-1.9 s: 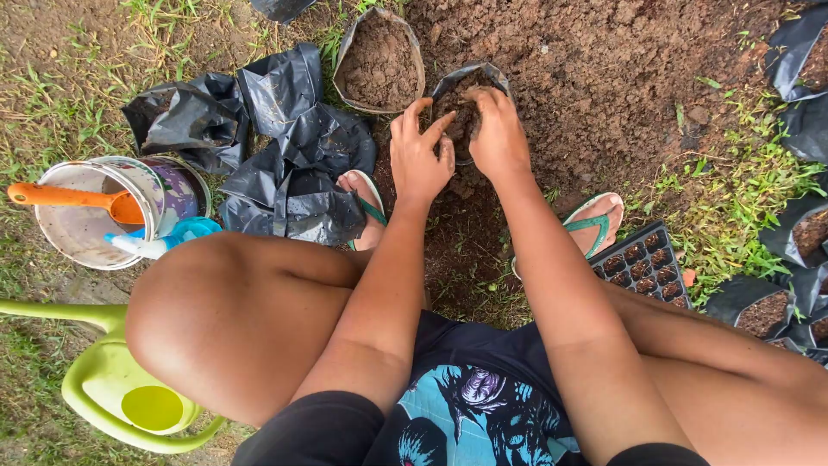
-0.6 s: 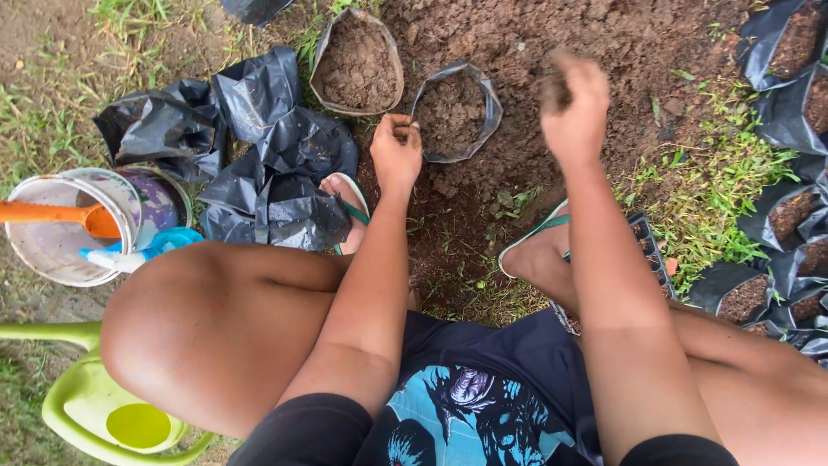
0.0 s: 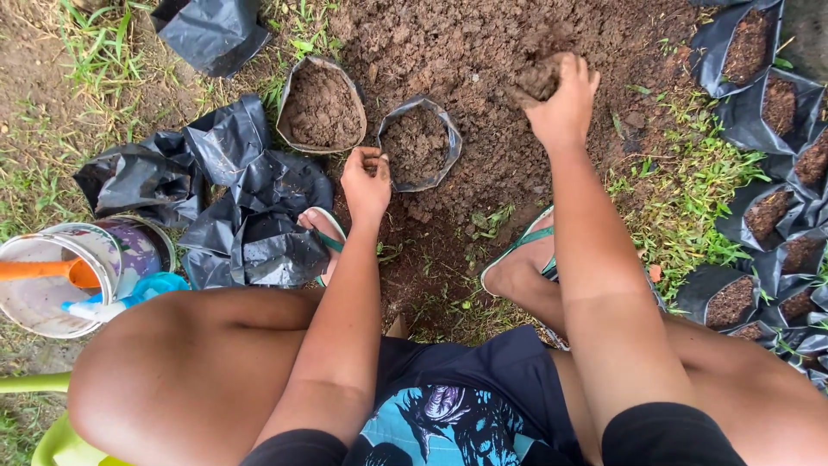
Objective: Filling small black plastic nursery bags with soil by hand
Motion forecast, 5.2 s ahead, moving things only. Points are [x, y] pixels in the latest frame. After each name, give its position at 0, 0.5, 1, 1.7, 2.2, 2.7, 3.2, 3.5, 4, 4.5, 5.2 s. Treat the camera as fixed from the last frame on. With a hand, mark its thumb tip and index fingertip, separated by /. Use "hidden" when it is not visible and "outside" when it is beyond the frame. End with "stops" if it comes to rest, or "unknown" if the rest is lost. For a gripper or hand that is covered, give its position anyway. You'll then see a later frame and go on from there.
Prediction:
right hand: [512, 96]/[554, 62] [586, 56]/[596, 27] [561, 44]/[561, 33] [540, 78]/[580, 59] [437, 133]/[429, 125] [423, 173]/[399, 156] [413, 201]/[406, 192] [411, 187]/[414, 162] [506, 109]/[572, 79] [539, 126]/[574, 129] [424, 187]/[416, 171]

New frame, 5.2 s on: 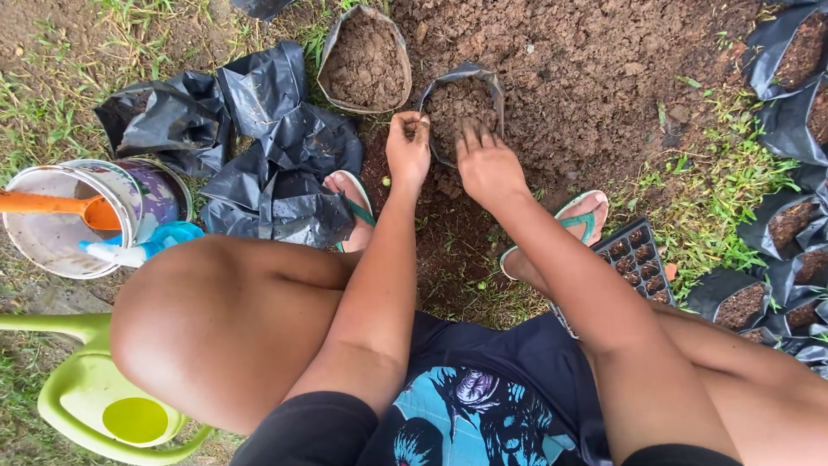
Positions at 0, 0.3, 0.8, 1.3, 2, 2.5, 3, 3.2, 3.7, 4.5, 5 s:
right hand: [469, 159]/[461, 142] [469, 144]/[462, 141] [523, 111]/[529, 101] [527, 156]/[583, 134] [533, 126]/[529, 105] [492, 106]/[492, 91] [499, 129]/[488, 118] [505, 117]/[525, 110] [468, 148]/[435, 107] [486, 152]/[480, 136] [478, 134]/[474, 112]

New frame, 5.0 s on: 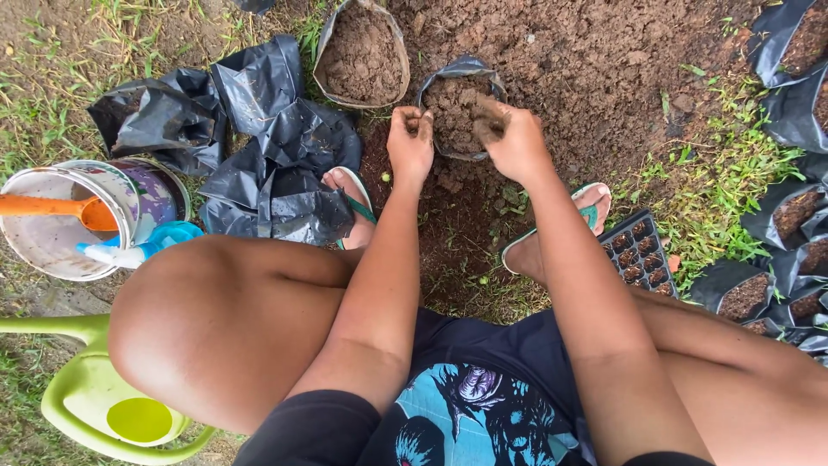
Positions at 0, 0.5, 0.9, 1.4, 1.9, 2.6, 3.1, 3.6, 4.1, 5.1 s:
left hand: [423, 115]/[420, 117] [424, 114]/[419, 117] [424, 117]/[419, 119] [420, 118]/[416, 121] [416, 118]/[413, 120] [428, 127]/[416, 118] [436, 136]/[418, 123] [424, 120]/[418, 117] stops
right hand: [479, 128]/[475, 105] [466, 125]/[465, 98] [469, 127]/[445, 93] [477, 144]/[464, 132] [465, 125]/[451, 105] [457, 141]/[454, 130] [566, 112]/[587, 87] [513, 123]/[518, 92] [474, 130]/[470, 117] [472, 155]/[454, 143]

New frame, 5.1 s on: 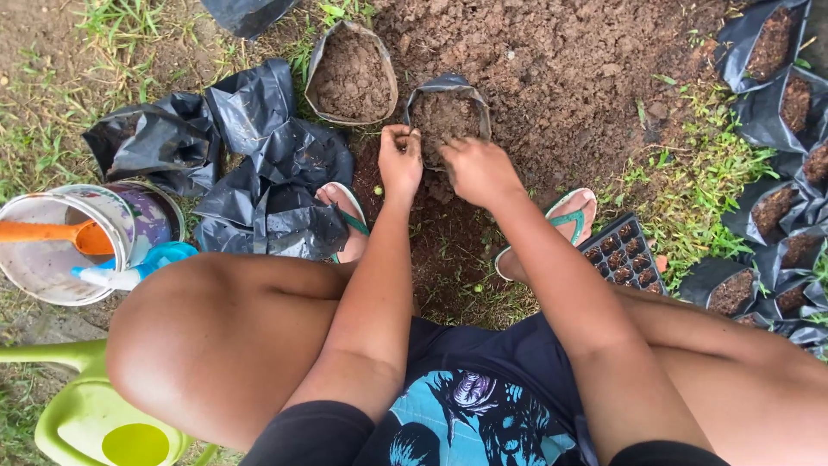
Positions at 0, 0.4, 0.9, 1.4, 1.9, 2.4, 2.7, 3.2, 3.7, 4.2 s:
black plastic nursery bag with soil: [448, 119] [445, 126] [444, 124] [447, 120] [448, 120] [446, 124] [427, 133] [417, 132] stops
left hand: [413, 132]/[408, 132] [411, 129]/[407, 132] [409, 129]/[405, 132] [411, 129]/[409, 132] [407, 132]/[407, 135] [413, 130]/[409, 135] [393, 132]/[387, 143] [423, 112]/[398, 81] [391, 225]/[386, 195] [378, 183]/[397, 136]
right hand: [459, 164]/[442, 154] [505, 136]/[540, 107] [529, 129]/[532, 123] [461, 151]/[444, 120] [460, 145]/[426, 121] [481, 140]/[485, 129] [474, 146]/[477, 153] [445, 186]/[469, 142] [516, 130]/[525, 108] [457, 155]/[446, 113]

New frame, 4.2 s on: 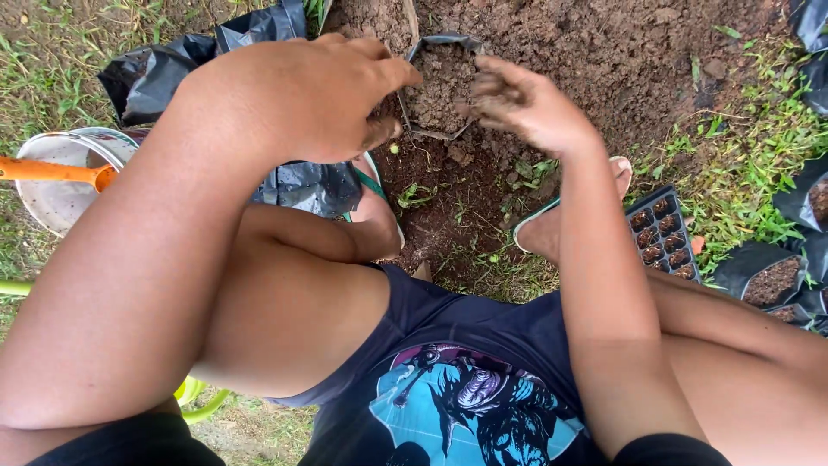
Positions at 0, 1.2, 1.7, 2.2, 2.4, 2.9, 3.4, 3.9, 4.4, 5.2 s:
left hand: [392, 132]/[416, 81] [367, 138]/[389, 90] [352, 125]/[368, 88] [367, 133]/[376, 92] [361, 128]/[367, 92] [359, 129]/[372, 88] [374, 131]/[389, 79] [363, 134]/[390, 80] [360, 133]/[389, 78] [369, 131]/[387, 83]
right hand: [483, 109]/[474, 61] [451, 184]/[424, 176] [468, 191]/[444, 184] [458, 180]/[434, 170] [441, 165]/[459, 150] [509, 167]/[473, 152] [558, 81]/[555, 57] [526, 81]/[513, 64] [483, 98]/[470, 56] [465, 125]/[442, 95]

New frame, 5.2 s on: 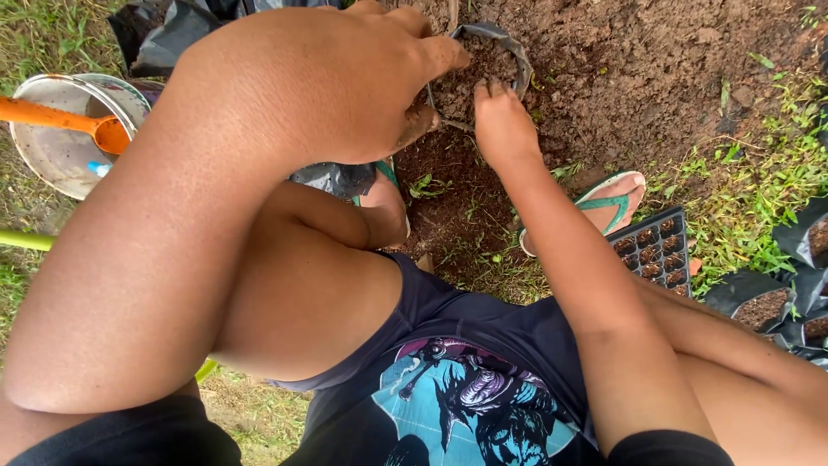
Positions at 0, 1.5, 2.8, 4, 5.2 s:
left hand: [427, 119]/[449, 70] [435, 109]/[469, 85] [466, 110]/[461, 82] [475, 78]/[478, 71] [446, 69]/[436, 40]
right hand: [498, 121]/[478, 87] [514, 102]/[499, 95] [501, 103]/[506, 88] [486, 82]/[485, 56] [496, 140]/[488, 95]

